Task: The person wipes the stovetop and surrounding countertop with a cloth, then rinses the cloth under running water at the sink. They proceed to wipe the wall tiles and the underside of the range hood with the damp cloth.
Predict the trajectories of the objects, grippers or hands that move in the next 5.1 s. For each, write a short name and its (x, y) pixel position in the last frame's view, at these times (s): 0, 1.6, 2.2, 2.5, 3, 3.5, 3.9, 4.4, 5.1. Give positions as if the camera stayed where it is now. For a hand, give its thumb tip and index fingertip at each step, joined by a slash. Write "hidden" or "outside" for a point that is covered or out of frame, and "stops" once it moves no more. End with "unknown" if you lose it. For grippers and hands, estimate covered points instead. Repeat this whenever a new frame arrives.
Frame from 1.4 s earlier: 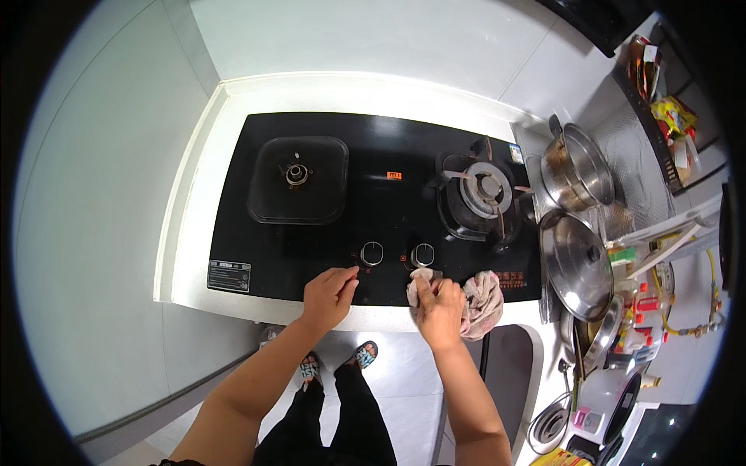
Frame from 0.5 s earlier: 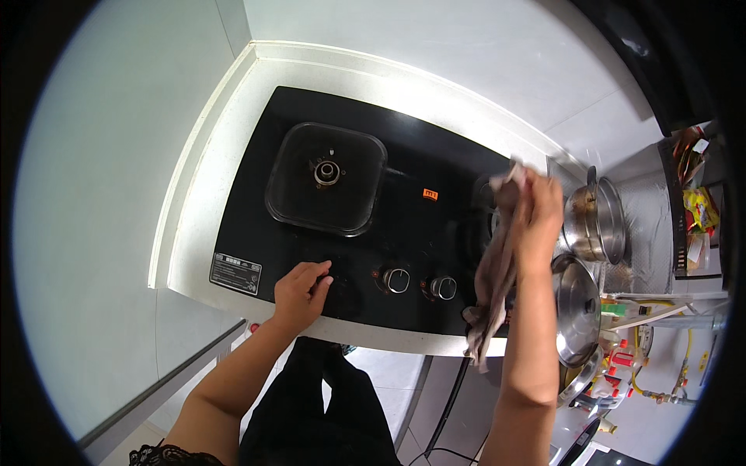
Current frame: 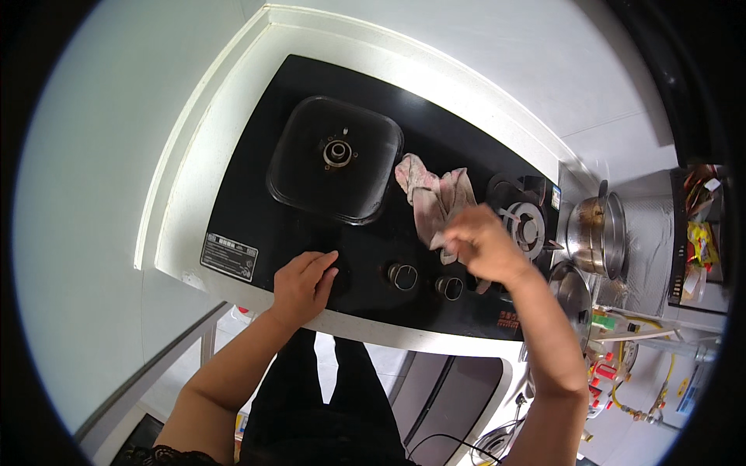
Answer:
pink and gray cloth: (437, 200) (431, 212) (434, 207) (441, 219) (429, 243) (402, 214) (401, 223) (381, 221) (393, 223)
right hand: (453, 245)/(448, 234) (438, 262)/(442, 253) (447, 243)/(452, 236) (432, 280)/(431, 268) (433, 258)/(429, 246) (389, 251)/(401, 220) (376, 260)/(386, 220) (378, 248)/(403, 199) (364, 264)/(388, 209)

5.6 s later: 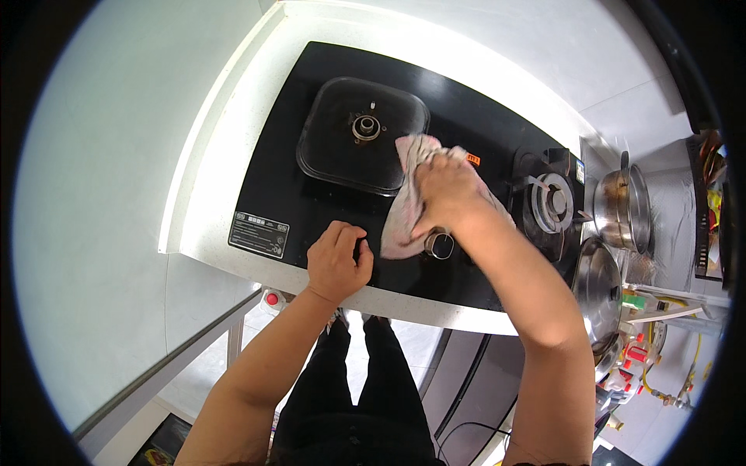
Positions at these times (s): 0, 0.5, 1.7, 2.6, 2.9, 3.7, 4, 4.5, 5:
pink and gray cloth: (422, 189) (438, 175) (401, 241) (390, 253) (393, 261) (396, 262) (396, 262) (394, 260) (377, 254)
left hand: (363, 243)/(362, 235) (362, 241)/(362, 236) (403, 215)/(417, 198) (427, 240)/(422, 237) (424, 240)/(420, 237) (422, 238)/(419, 238) (420, 237)/(419, 235) (421, 235)/(419, 230) (407, 258)/(415, 243)
right hand: (424, 229)/(434, 172) (442, 208)/(447, 165) (512, 292)/(519, 277) (511, 291)/(516, 271) (463, 279)/(473, 256) (436, 257)/(450, 231) stops

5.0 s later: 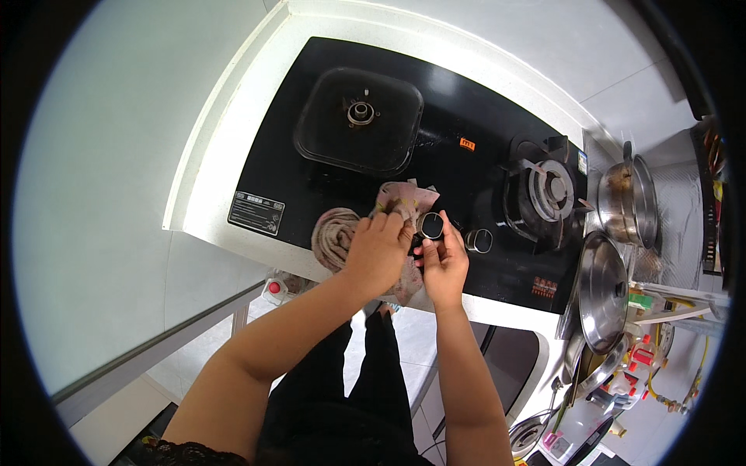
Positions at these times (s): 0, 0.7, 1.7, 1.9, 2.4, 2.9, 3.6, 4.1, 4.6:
pink and gray cloth: (371, 235) (300, 216) (283, 237) (265, 204) (325, 192) (322, 199) (351, 226) (268, 177) (415, 263)
left hand: (401, 241)/(409, 226) (364, 249)/(335, 214) (275, 269)/(284, 251) (242, 207)/(253, 180) (349, 218)/(354, 197) (336, 209)/(338, 194) (360, 244)/(378, 226) (279, 196)/(287, 178) (424, 283)/(431, 269)
right hand: (426, 242)/(440, 212) (531, 302)/(546, 292) (515, 284)/(534, 274) (515, 286)/(534, 275) (515, 288)/(534, 276) (514, 288)/(533, 276) (509, 289)/(530, 278) stops

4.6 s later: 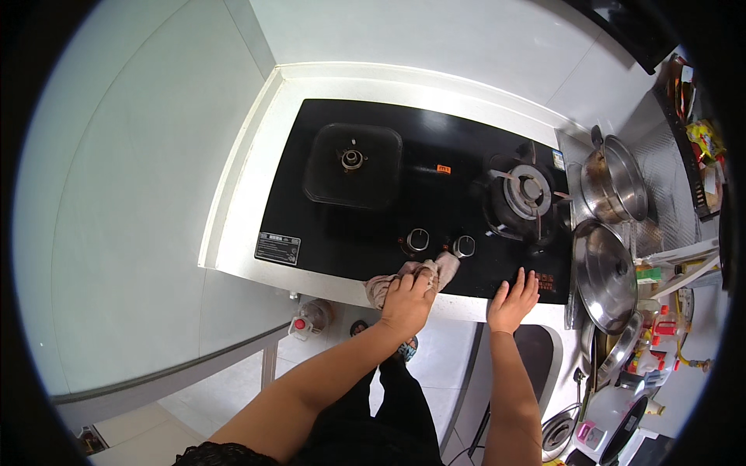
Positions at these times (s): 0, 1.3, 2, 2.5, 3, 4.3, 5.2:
pink and gray cloth: (414, 277) (431, 295) (403, 324) (308, 244) (327, 271) (279, 223) (302, 115)
left hand: (424, 294)/(429, 280) (440, 309)/(442, 293) (340, 277)/(324, 284) (219, 183)/(208, 191) (267, 304)/(254, 302) (302, 227)/(287, 206) (325, 107)/(318, 95)
right hand: (506, 284)/(524, 269) (469, 294)/(469, 283) (471, 314)/(467, 277) (370, 223)/(368, 174) (383, 310)/(380, 305) (500, 289)/(511, 271) (501, 284)/(515, 267)

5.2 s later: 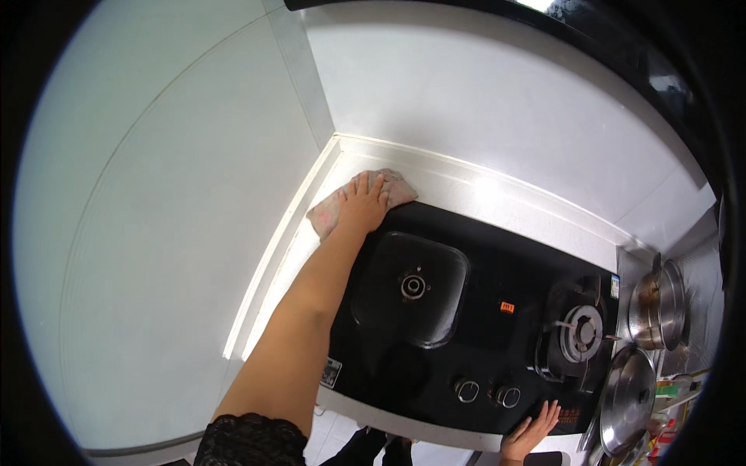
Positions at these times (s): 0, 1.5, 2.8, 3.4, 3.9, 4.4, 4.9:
pink and gray cloth: (361, 200) (342, 213) (487, 427) (386, 403) (554, 432) (527, 442) (344, 396)
left hand: (389, 197)/(382, 178) (353, 204)/(356, 181) (484, 444)/(493, 432) (395, 415)/(403, 402) (549, 445)/(565, 433) (512, 453)/(526, 448) (332, 404)/(350, 407)
right hand: (532, 419)/(550, 403) (536, 417)/(553, 403) outside outside outside outside outside

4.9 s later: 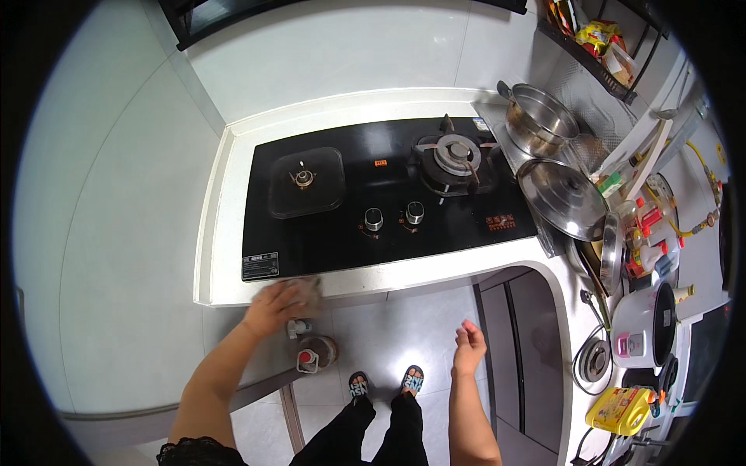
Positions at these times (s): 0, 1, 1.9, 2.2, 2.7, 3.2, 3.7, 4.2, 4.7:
pink and gray cloth: (297, 298) (362, 293) (472, 271) (373, 264) (408, 262) (321, 277) (402, 247) (373, 275) (359, 257)
left hand: (293, 314)/(306, 305) (361, 303)/(368, 289) (469, 292)/(475, 286) (387, 284)/(390, 274) (421, 279)/(432, 263) (338, 289)/(338, 272) (416, 257)/(409, 237) (381, 294)/(375, 267) (372, 274)/(364, 257)
right hand: (460, 332)/(464, 325) (451, 280)/(449, 261) (508, 278)/(507, 257) (492, 262)/(494, 242) (485, 262)/(491, 242) (461, 265)/(464, 246) (448, 244)/(453, 231) (444, 244)/(449, 231) (424, 263)/(427, 248)

